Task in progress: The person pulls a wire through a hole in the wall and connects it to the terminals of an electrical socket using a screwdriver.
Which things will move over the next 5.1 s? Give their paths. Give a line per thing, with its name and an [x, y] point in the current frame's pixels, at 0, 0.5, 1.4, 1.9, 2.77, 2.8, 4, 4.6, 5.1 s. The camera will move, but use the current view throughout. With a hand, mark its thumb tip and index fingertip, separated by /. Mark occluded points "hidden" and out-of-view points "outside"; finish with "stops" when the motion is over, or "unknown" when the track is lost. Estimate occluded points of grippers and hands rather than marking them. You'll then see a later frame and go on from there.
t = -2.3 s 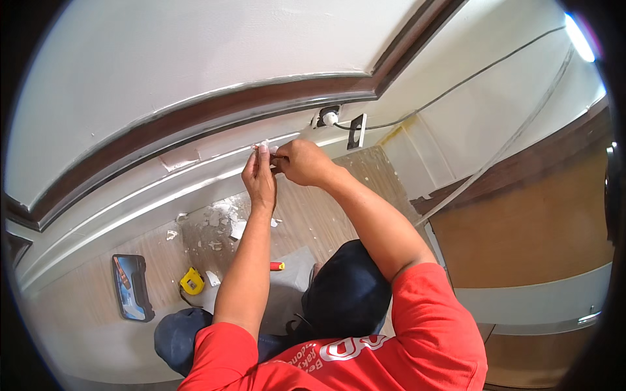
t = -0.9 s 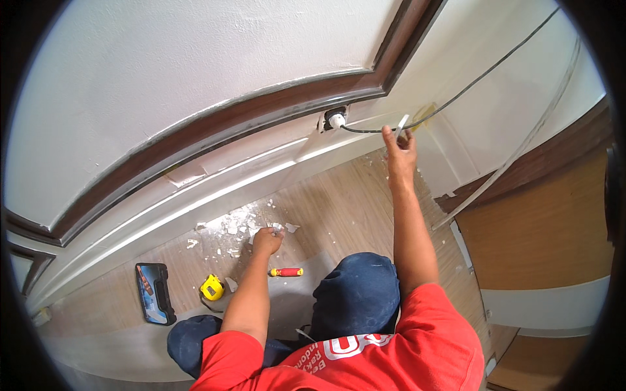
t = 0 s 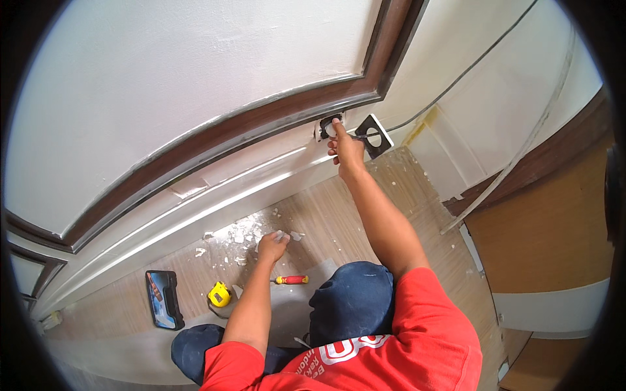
white and grey electrical socket: [330, 125] [330, 130] [332, 133] [344, 140] [429, 203] [430, 205] [427, 220] [406, 226] [410, 235]
dark square socket faceplate: [374, 136] [373, 136] [363, 161] [374, 169] [447, 238] [450, 238] [453, 245] [431, 260] [437, 270]
white plug with dark cord: [333, 129] [334, 135] [337, 145] [348, 152] [428, 219] [429, 221] [426, 235] [404, 243] [406, 250]
white cable with blue and brown wires: hidden hidden hidden [340, 123] [361, 162] [361, 164] [333, 203] stops
left hand: [289, 237]/[279, 234] [307, 206]/[302, 203] [310, 191]/[311, 195] [310, 194]/[311, 199] [299, 190]/[300, 193] [297, 188]/[299, 191] [312, 170]/[320, 178] [288, 191]/[293, 198] [363, 231]/[373, 239]
right hand: [333, 121]/[332, 138] [335, 127]/[332, 147] [338, 141]/[330, 159] [351, 150]/[339, 164] [441, 220]/[424, 209] [441, 221]/[424, 212] [436, 230]/[423, 237] [412, 242]/[404, 244] [422, 246]/[405, 253]

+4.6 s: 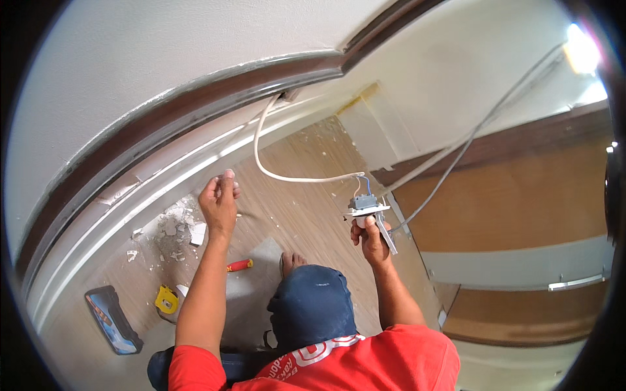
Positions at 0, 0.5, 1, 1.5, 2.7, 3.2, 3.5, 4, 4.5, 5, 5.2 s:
white and grey electrical socket: [366, 206] [373, 212] [354, 216] [358, 212] [357, 216] [358, 213] [356, 213] [358, 212] [363, 194] [361, 198] [361, 200]
dark square socket faceplate: [386, 235] [393, 243] [376, 234] [381, 219] [381, 229] [380, 228] [380, 231] [380, 232] [383, 222] [384, 226] [384, 229]
white plug with dark cord: [364, 222] [369, 226] [353, 228] hidden hidden [358, 224] [357, 225] [357, 225] [360, 208] [363, 211] [365, 215]
left hand: [228, 172]/[233, 179] [320, 212]/[320, 215] [345, 225]/[340, 218] [365, 234]/[354, 204] [360, 236]/[352, 206] [354, 229]/[349, 206] [348, 232]/[354, 209] [351, 225]/[363, 208] [351, 197]/[364, 196] [352, 207]/[367, 200] [341, 207]/[361, 202]
right hand: [368, 219]/[356, 220] [379, 223]/[360, 229] [355, 226]/[347, 227] [354, 226]/[352, 220] [354, 230]/[351, 223] [355, 225]/[351, 214] [354, 229]/[349, 226] [355, 229]/[349, 223] [353, 220]/[359, 214] [355, 212]/[360, 210] [356, 214]/[360, 213]

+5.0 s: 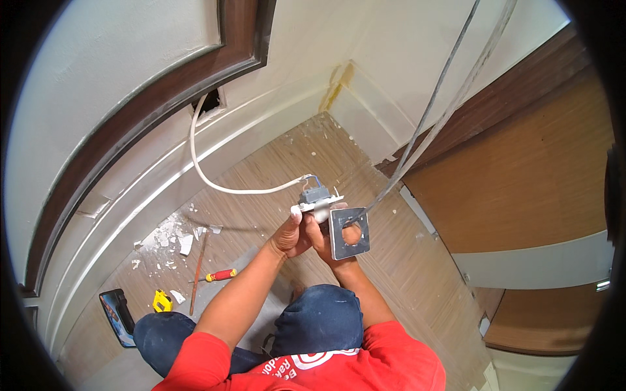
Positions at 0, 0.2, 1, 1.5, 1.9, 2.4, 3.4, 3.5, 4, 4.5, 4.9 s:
white and grey electrical socket: [316, 199] [319, 202] [321, 202] [320, 199] [322, 198] [324, 201] [284, 219] [281, 224] [241, 253] [157, 279] [128, 287]
dark square socket faceplate: [350, 233] [350, 233] [354, 226] [353, 220] [350, 217] [349, 225] [340, 183] [287, 130] stops
white plug with dark cord: [320, 215] [323, 218] [325, 216] [325, 211] [324, 209] [323, 214] [341, 185] [326, 119] stops
white cable with blue and brown wires: [211, 184] [211, 187] [210, 190] [211, 188] [210, 189] [211, 191] [197, 185] [196, 186] [193, 185] [172, 188] [163, 205]
left hand: [292, 210]/[334, 201] [287, 212]/[331, 204] [297, 213]/[330, 205] [300, 204]/[328, 199] [301, 197]/[328, 200] [303, 198]/[330, 203] [267, 220]/[285, 211] [266, 225]/[284, 214] [222, 239]/[262, 233] [127, 265]/[185, 266] [104, 277]/[140, 274]
right hand: [309, 217]/[316, 214] [311, 220]/[317, 217] [313, 221]/[321, 217] [314, 216]/[318, 213] [314, 215]/[318, 213] [316, 219]/[319, 217] [350, 204]/[346, 206] [348, 199]/[344, 203] [279, 229]/[272, 208] [204, 284]/[195, 267] [168, 296]/[173, 287]

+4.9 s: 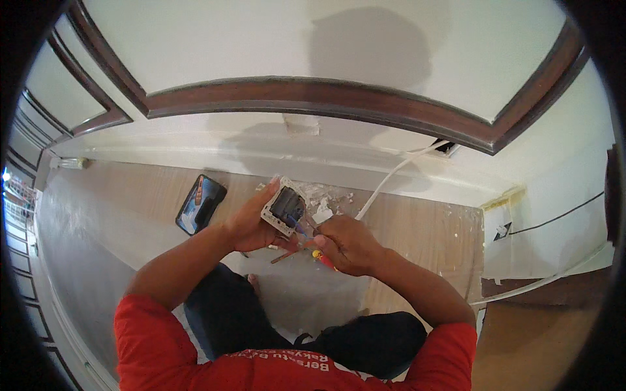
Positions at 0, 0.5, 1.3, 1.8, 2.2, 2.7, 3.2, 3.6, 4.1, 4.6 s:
white and grey electrical socket: [286, 206] [287, 196] [302, 192] [295, 201] [304, 204] [377, 206] [451, 234] [457, 236] [468, 233] [470, 234]
white cable with blue and brown wires: [380, 186] [384, 184] [395, 180] [385, 185] [392, 179] [409, 155] [385, 179] [387, 178] stops
left hand: [273, 180]/[305, 207] [281, 177]/[299, 200] [299, 170]/[329, 178] [292, 182]/[317, 184] [297, 180]/[326, 190] [286, 162]/[317, 179] [307, 174]/[328, 190] [303, 173]/[324, 187] stops
right hand: [317, 244]/[322, 241] [319, 225]/[330, 238] [348, 211]/[341, 215] [330, 215]/[329, 223] [341, 208]/[333, 221] [417, 202]/[408, 220] [461, 215]/[451, 208] [472, 221]/[463, 216] [481, 228]/[474, 216] [484, 230]/[477, 222]

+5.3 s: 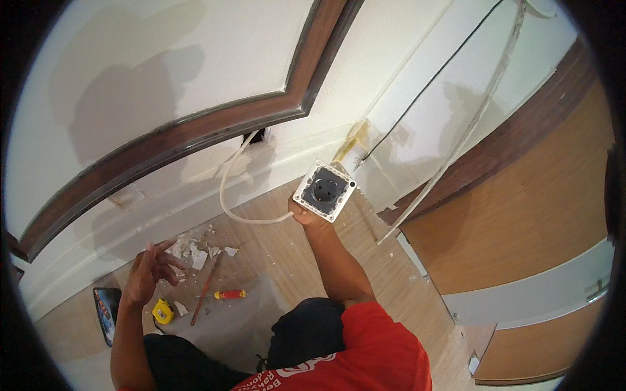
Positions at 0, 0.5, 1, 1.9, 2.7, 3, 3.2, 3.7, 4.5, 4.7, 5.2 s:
white and grey electrical socket: [324, 191] [320, 195] [329, 196] [257, 229] [180, 235] [175, 253] [172, 260] [169, 265] stops
white cable with blue and brown wires: [222, 194] [221, 194] [227, 195] [229, 180] [214, 177] [214, 183] [215, 185] [209, 194] stops
left hand: [148, 241]/[174, 242] [147, 238]/[174, 241] [151, 235]/[172, 238] [157, 234]/[172, 238] [127, 229]/[161, 235] [133, 235]/[179, 248] [138, 237]/[188, 252] [151, 234]/[183, 256] [169, 242]/[183, 254] [169, 242]/[180, 254] [169, 251]/[179, 250]
right hand: [331, 181]/[322, 182] [331, 180]/[317, 175] [341, 187]/[323, 178] [276, 196]/[279, 211] [211, 207]/[215, 227] [204, 227]/[213, 242] [200, 236]/[216, 247] [193, 247]/[206, 255] [193, 255]/[199, 262] [193, 256]/[199, 258] [195, 260]/[204, 264]

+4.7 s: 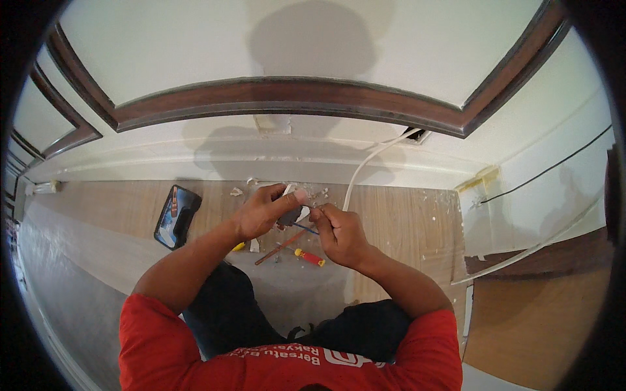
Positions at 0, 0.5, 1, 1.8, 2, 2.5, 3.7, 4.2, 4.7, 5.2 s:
white and grey electrical socket: [289, 212] [289, 213] [289, 212] [287, 214] [293, 211] [290, 212] [289, 215] [294, 214] [282, 207] [293, 198]
white cable with blue and brown wires: [358, 169] [364, 172] [366, 168] [370, 169] [372, 170] [370, 169] [370, 171] [370, 171] [375, 173] [389, 167]
left hand: [300, 192]/[299, 206] [299, 201]/[302, 202] [297, 198]/[302, 201] [295, 204]/[304, 203] [303, 200]/[304, 200] [301, 202]/[303, 199] [301, 205]/[302, 208] [306, 204]/[303, 208] [269, 195]/[305, 188] [272, 169]/[321, 185]
right hand: [315, 215]/[317, 218] [318, 220]/[322, 227] [319, 217]/[322, 227] [322, 217]/[320, 227] [319, 221]/[324, 227] [321, 221]/[324, 223] [321, 226]/[325, 231] [326, 222]/[328, 230] [319, 246]/[316, 220] [331, 229]/[331, 196]

